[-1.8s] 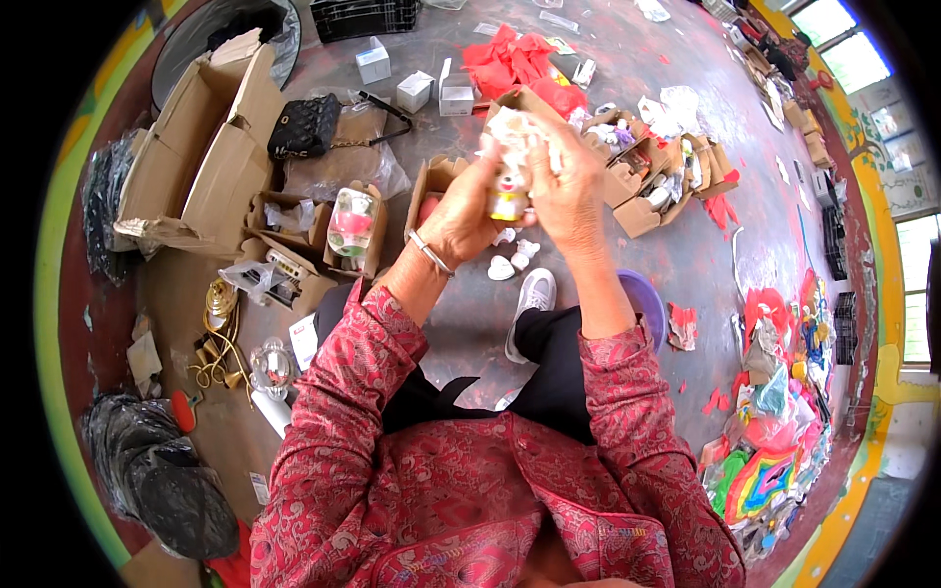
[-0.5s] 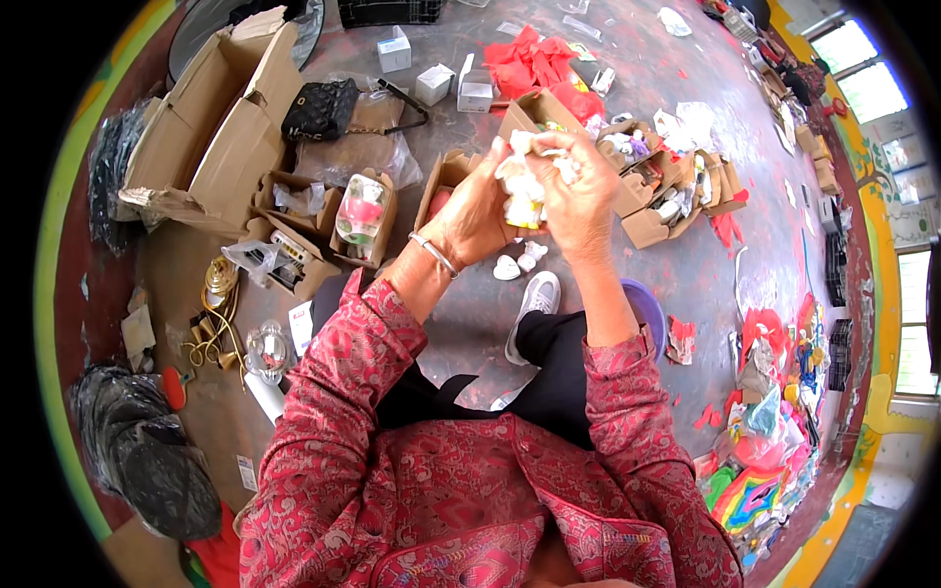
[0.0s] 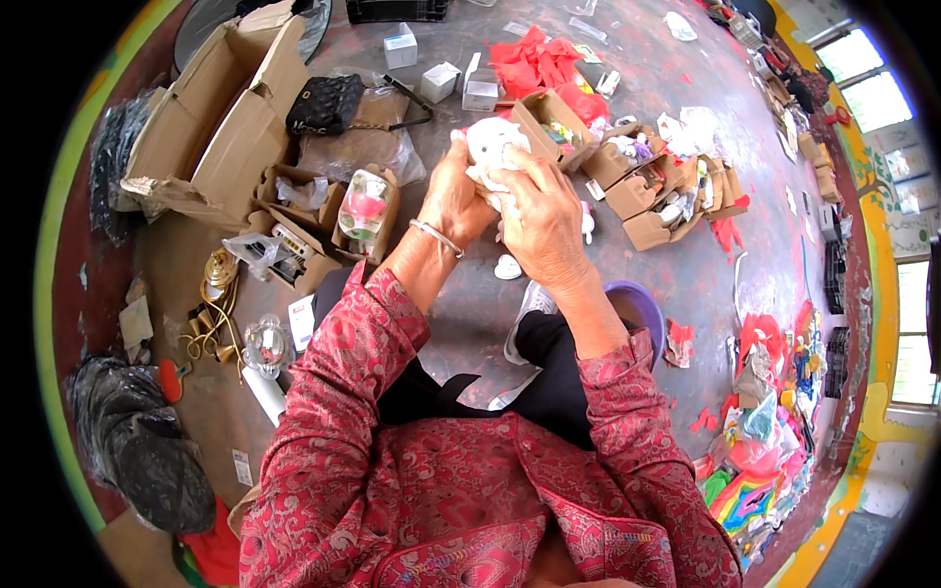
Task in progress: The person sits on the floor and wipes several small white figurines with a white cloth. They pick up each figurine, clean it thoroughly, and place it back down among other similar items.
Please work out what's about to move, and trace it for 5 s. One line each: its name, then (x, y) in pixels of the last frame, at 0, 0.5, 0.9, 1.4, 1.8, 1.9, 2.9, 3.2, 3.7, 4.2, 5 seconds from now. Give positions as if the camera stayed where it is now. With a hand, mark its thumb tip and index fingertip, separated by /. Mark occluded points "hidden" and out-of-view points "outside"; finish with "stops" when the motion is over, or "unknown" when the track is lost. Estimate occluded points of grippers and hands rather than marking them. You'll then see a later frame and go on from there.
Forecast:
white cloth: (503, 173) (514, 216) (524, 178) (531, 157) (566, 156) (543, 156) (564, 184) (569, 190) (615, 165) (619, 162) (526, 188)
white and yellow sheep figurine: (494, 147) (508, 140) (507, 143) (524, 177) (531, 182) (520, 186) hidden hidden (546, 181) (539, 178) (504, 141)
left hand: (460, 132)/(507, 130) (459, 117)/(517, 115) (476, 117)/(510, 122) (515, 147)/(541, 150) (505, 135)/(549, 143) (499, 135)/(541, 143) (555, 220)/(558, 169) (549, 218)/(558, 173) (548, 214)/(549, 153) (540, 197)/(558, 154) (482, 134)/(517, 136)
right hand: (514, 186)/(509, 170) (511, 176)/(513, 166) (511, 188)/(535, 163) (536, 158)/(545, 139) (581, 145)/(584, 140) (549, 155)/(560, 142) (572, 156)/(568, 147) (574, 163)/(574, 154) (632, 147)/(631, 140) (635, 143)/(630, 139) (538, 181)/(542, 159)

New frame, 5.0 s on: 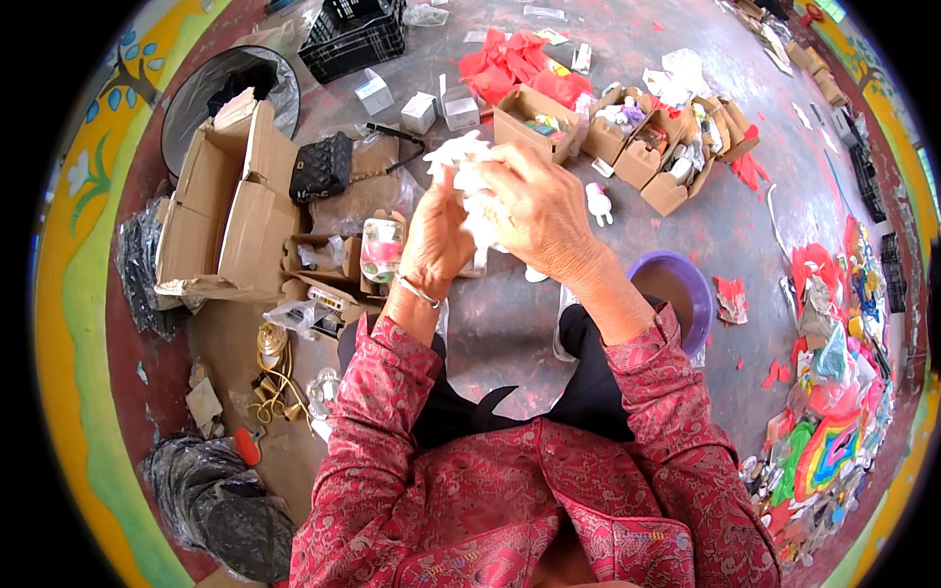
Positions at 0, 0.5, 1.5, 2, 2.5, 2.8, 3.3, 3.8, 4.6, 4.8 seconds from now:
white cloth: (482, 203) (532, 208) (560, 180) (487, 205) (492, 211) (501, 228) (460, 221) (473, 219) (466, 230) (492, 233)
white and yellow sheep figurine: (459, 162) (476, 176) (507, 207) (479, 185) (462, 184) (444, 175) (455, 176) (466, 201) (458, 201) (448, 190)
left hand: (434, 164)/(472, 152) (470, 189)/(490, 155) (484, 194)/(523, 201) (452, 168)/(500, 170) (432, 167)/(476, 169) (402, 164)/(454, 158) (423, 175)/(473, 164) (443, 171)/(483, 170) (445, 179)/(473, 175) (434, 173)/(468, 166)
right hand: (493, 192)/(486, 170) (528, 166)/(515, 152) (552, 148)/(566, 152) (492, 184)/(493, 175) (492, 179)/(494, 170) (497, 192)/(492, 185) (459, 205)/(454, 191) (463, 216)/(460, 185) (461, 214)/(444, 190) (489, 196)/(459, 166)

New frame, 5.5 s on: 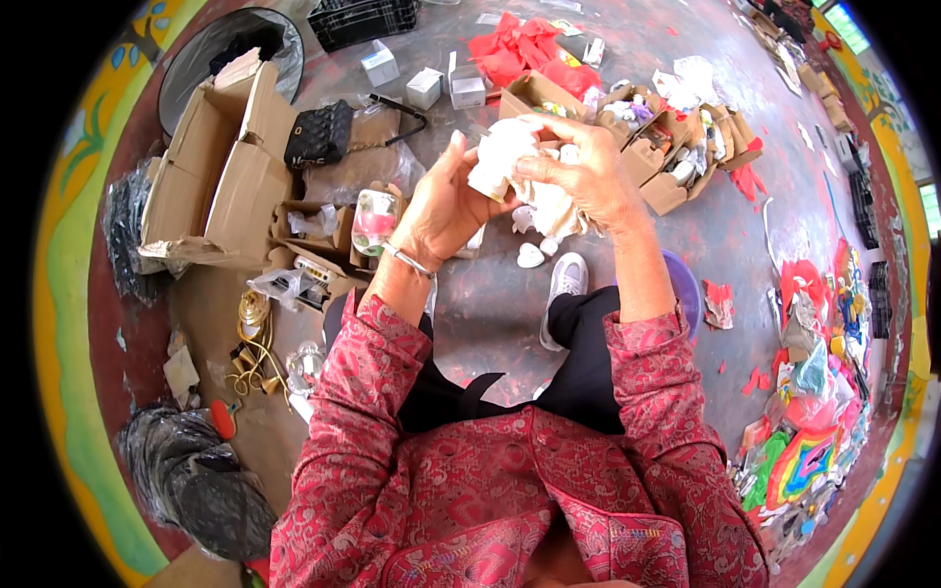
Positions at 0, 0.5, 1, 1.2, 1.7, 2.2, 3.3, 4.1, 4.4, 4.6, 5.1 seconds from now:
white cloth: (550, 191) (550, 168) (531, 189) (538, 174) (523, 212) (503, 187) (562, 164) (551, 164) (548, 205) (552, 194) (575, 161)
white and yellow sheep figurine: (500, 159) (480, 154) (467, 150) (469, 148) (457, 149) (478, 143) (488, 166) (477, 163) (485, 175) (500, 172) (510, 172)
left hand: (452, 131)/(510, 141) (428, 133)/(494, 128) (402, 142)/(475, 115) (433, 128)/(479, 119) (416, 126)/(463, 116) (443, 130)/(499, 122) (447, 131)/(506, 143) (431, 131)/(498, 139) (432, 137)/(509, 152) (453, 133)/(510, 144) (478, 143)/(507, 161)
right hand: (518, 165)/(520, 133) (533, 143)/(544, 135) (522, 143)/(534, 140) (537, 137)/(547, 134) (511, 171)/(514, 163) (497, 161)/(512, 111) (567, 117)/(555, 114) (546, 131)/(545, 124) (521, 146)/(521, 135) (528, 146)/(530, 137) (570, 112)/(570, 116)

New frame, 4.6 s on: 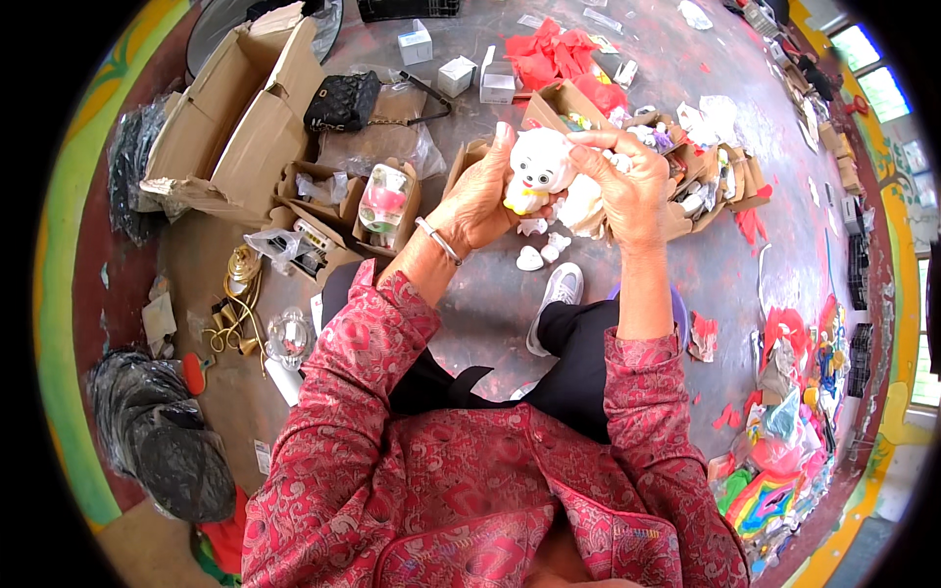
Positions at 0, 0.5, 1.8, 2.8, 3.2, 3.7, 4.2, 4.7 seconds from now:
white cloth: (585, 200) (614, 174) (592, 237) (469, 232) (473, 238) (457, 234) (456, 228) (593, 239)
white and yellow sheep figurine: (537, 169) (545, 169) (537, 194) (467, 198) (461, 205) (466, 204) (471, 202) (477, 200)
left hand: (497, 122)/(548, 145) (522, 137)/(542, 160) (495, 178)/(511, 195) (409, 129)/(422, 126) (405, 132)/(418, 130) (418, 135)/(432, 135) (434, 138)/(445, 139) (446, 145)/(456, 146)
right hand: (572, 150)/(574, 142) (619, 127)/(618, 131) (571, 210)/(570, 181) (468, 212)/(484, 199) (473, 215)/(480, 212) (460, 208)/(464, 208) (454, 199)/(457, 201) (589, 214)/(590, 215)

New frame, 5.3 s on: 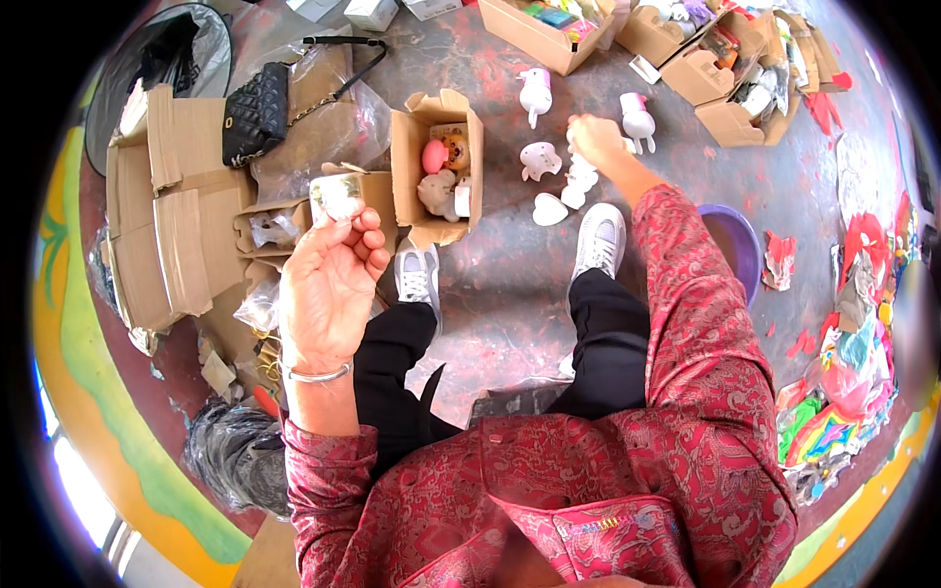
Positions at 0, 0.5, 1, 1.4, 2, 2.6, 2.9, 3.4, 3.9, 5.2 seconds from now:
white cloth: (585, 168) (612, 118) (569, 226) (618, 249) (631, 182) (580, 229) (540, 438) (506, 262) (382, 292) (587, 285)
white and pink mouse figurine: (575, 141) (537, 116) (382, 334) (394, 448) (396, 470) (435, 454) (402, 403) (396, 402) (379, 372) (396, 427)
left hand: (339, 219)/(353, 205) (377, 213)/(385, 178) (469, 280)/(429, 138) (360, 288)/(433, 207) (343, 341)/(447, 204) (382, 319)/(462, 274) (375, 259)/(471, 264) (324, 258)/(455, 253) (365, 244)/(443, 231) (390, 279)/(497, 315)
right hand: (575, 135)/(579, 129) (594, 79)/(580, 83) (515, 149)/(499, 144) (645, 160)/(594, 176) (673, 117)/(671, 108) (560, 189)/(580, 181) (423, 424)/(360, 308) (453, 206)/(487, 203) (380, 305)/(397, 238) (521, 234)/(517, 194)

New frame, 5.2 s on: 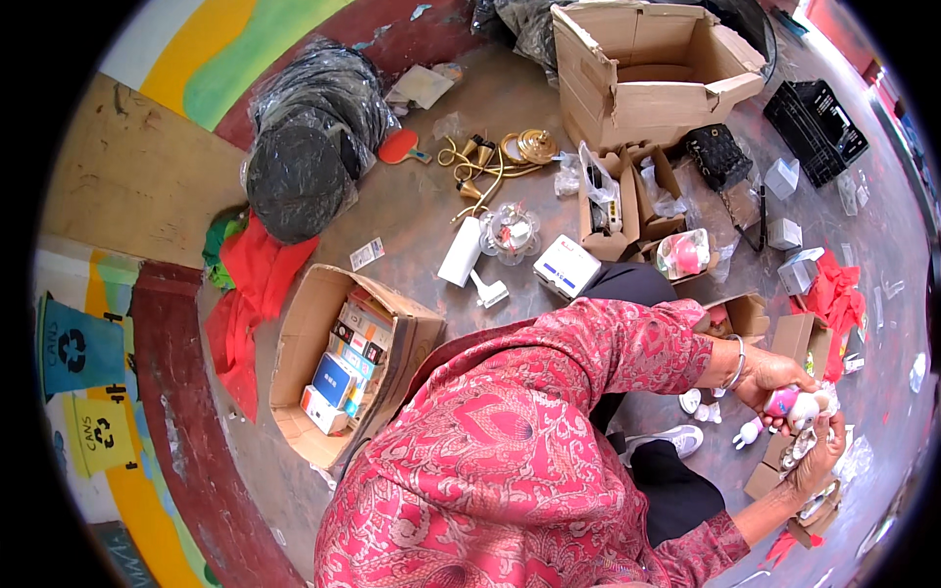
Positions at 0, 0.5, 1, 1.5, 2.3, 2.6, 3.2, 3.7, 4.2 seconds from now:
white cloth: (806, 438) (803, 437) (804, 434) (823, 432) (792, 389) (802, 381) (818, 383) (822, 440) (808, 425)
white and pink mouse figurine: (795, 403) (808, 389) (792, 409) (803, 383) (793, 367) (791, 346) (804, 359) (814, 370) (807, 372)
left hand: (818, 382)/(809, 417) (830, 357)/(821, 395) (820, 390)/(817, 394) (816, 353)/(814, 385) (809, 369)/(813, 386) (803, 330)/(808, 363) (818, 327)/(820, 354) (831, 339)/(834, 369) (824, 339)/(826, 369)
right hand: (828, 413)/(822, 406) (834, 406)/(837, 395) (833, 406)/(824, 407) (847, 420)/(844, 421) (807, 379)/(814, 379) (794, 384)/(798, 381) (812, 378)/(826, 381) (844, 438)/(838, 431) (835, 413)/(831, 411)

